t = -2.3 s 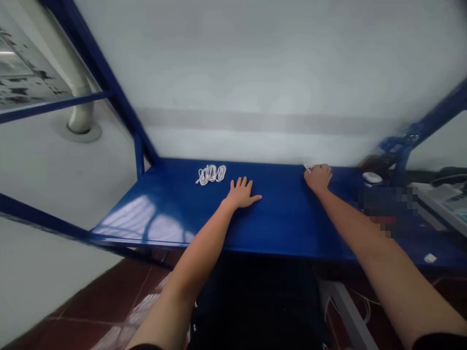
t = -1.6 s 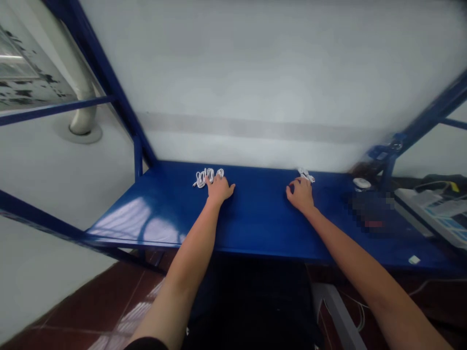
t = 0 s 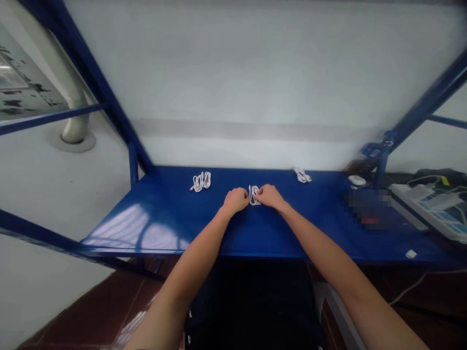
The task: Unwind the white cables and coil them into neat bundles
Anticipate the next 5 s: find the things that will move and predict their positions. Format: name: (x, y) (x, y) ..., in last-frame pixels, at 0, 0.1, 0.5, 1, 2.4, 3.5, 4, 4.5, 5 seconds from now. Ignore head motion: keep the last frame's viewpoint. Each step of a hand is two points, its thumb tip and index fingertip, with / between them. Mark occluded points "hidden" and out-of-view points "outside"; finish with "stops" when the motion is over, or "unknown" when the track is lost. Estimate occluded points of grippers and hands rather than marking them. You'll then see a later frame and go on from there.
white cable: (254, 195) (254, 196) (256, 197) (260, 200) (215, 206) (249, 211) (256, 205) stops
left hand: (248, 198)/(248, 201) (249, 197)/(248, 202) (249, 198)/(247, 200) (233, 200)/(231, 199) unknown
right hand: (256, 197)/(258, 200) (259, 197)/(259, 198) (265, 195)/(264, 195) (292, 197)/(290, 197) (312, 196)/(314, 194) (309, 205)/(309, 207) (280, 211)/(280, 213) (258, 208)/(259, 211) (262, 208)/(259, 193)

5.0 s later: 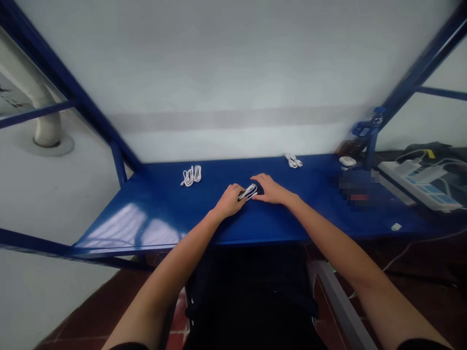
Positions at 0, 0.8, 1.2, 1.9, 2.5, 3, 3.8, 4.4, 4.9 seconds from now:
white cable: (249, 192) (251, 175) (251, 179) (250, 184) (249, 181) (252, 190) (252, 193) (250, 189) (249, 183)
left hand: (245, 197)/(247, 194) (249, 176)/(250, 179) (252, 183)/(251, 184) (249, 173)/(248, 184) (244, 174)/(244, 180) (246, 174)/(242, 184) (247, 179)/(243, 188) (246, 176)/(240, 186) (245, 173)/(244, 179)
right hand: (253, 197)/(250, 182) (250, 177)/(251, 175) (254, 170)/(254, 176) (250, 171)/(251, 179) (250, 172)/(249, 183) (249, 185)/(250, 187) (249, 179)/(251, 181) (247, 180)/(249, 180) (249, 176)/(250, 180)

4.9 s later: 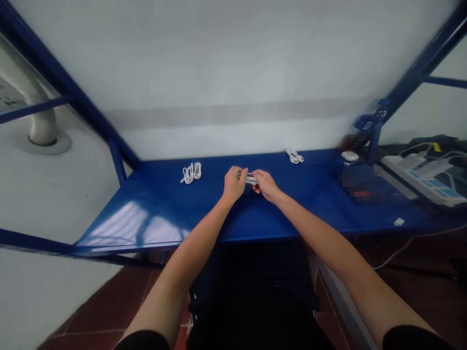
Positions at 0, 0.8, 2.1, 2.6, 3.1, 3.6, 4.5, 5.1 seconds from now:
white cable: (250, 179) (250, 179) (263, 188) (262, 187) (253, 172) (253, 171) (262, 189) (264, 190)
small black twist tie: hidden hidden hidden hidden hidden (323, 166) (258, 183) (259, 184)
left hand: (246, 169)/(244, 175) (246, 168)/(248, 180) (264, 191)/(258, 188) (261, 190)/(256, 192) (251, 174)/(249, 186) (251, 173)/(249, 185) (264, 192)/(258, 191) (263, 193)/(258, 192)
right hand: (250, 172)/(251, 177) (254, 169)/(251, 179) (254, 180)/(266, 190) (258, 173)/(261, 184) (313, 168)/(314, 168) (314, 165)/(312, 170) (259, 182)/(256, 185) (259, 183)/(259, 185)

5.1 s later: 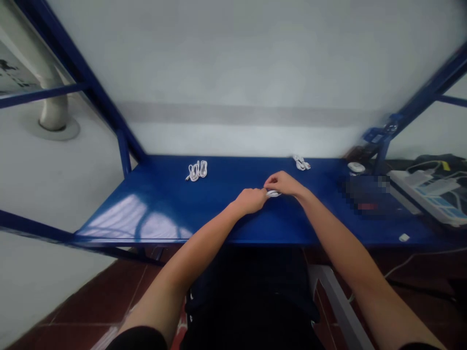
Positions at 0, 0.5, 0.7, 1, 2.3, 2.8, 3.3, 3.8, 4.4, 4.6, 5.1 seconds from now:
white cable: (270, 194) (270, 194) (269, 194) (267, 193) (268, 186) (268, 182) (266, 182) (266, 185) (269, 185) (266, 186) (269, 184)
small black twist tie: (265, 188) (266, 186) (266, 188) hidden (269, 178) hidden hidden hidden hidden hidden hidden
left hand: (269, 197)/(264, 195) (269, 196)/(263, 196) (268, 197)/(263, 195) (268, 194)/(263, 193) (267, 186)/(266, 194) (266, 183)/(263, 194) (266, 184)/(265, 193) (272, 182)/(267, 193) (270, 182)/(270, 189) (268, 185)/(269, 189) (268, 186)/(268, 189)
right hand: (266, 187)/(265, 189) (270, 187)/(267, 188) (267, 185)/(265, 189) (264, 185)/(258, 185) (270, 176)/(269, 179) (268, 189)/(265, 191) (269, 186)/(267, 186) (272, 185)/(269, 186) (273, 182)/(271, 183) (271, 182)/(270, 185) (269, 182)/(270, 185)

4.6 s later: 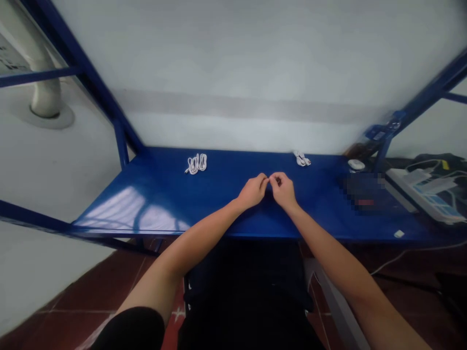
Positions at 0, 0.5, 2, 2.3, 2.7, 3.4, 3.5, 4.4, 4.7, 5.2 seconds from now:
right hand: (271, 177)/(270, 179) (269, 177)/(269, 180) (266, 184)/(268, 190) (266, 185)/(267, 191) (266, 184)/(265, 189) (266, 185)/(265, 187) (267, 185)/(265, 188) (266, 184)/(268, 185) stops

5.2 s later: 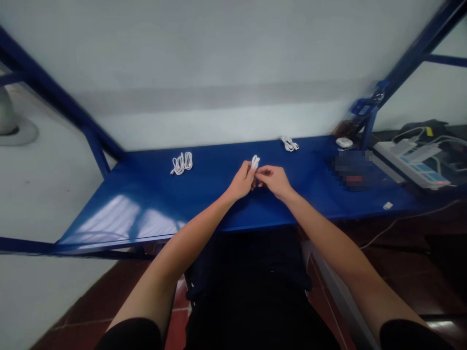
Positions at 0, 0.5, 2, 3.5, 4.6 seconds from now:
white cable: (254, 166) (252, 173) (253, 172) (255, 169) (243, 168)
small black twist tie: hidden hidden hidden (253, 173) (242, 168)
left hand: (256, 168)/(256, 170) (255, 169)/(254, 175) (255, 169)/(256, 174) (256, 176)/(255, 174) (237, 170)/(237, 168)
right hand: (251, 175)/(256, 174) (255, 177)/(252, 179) (254, 176)/(254, 176) (250, 177)/(255, 177) (256, 165)/(255, 167)

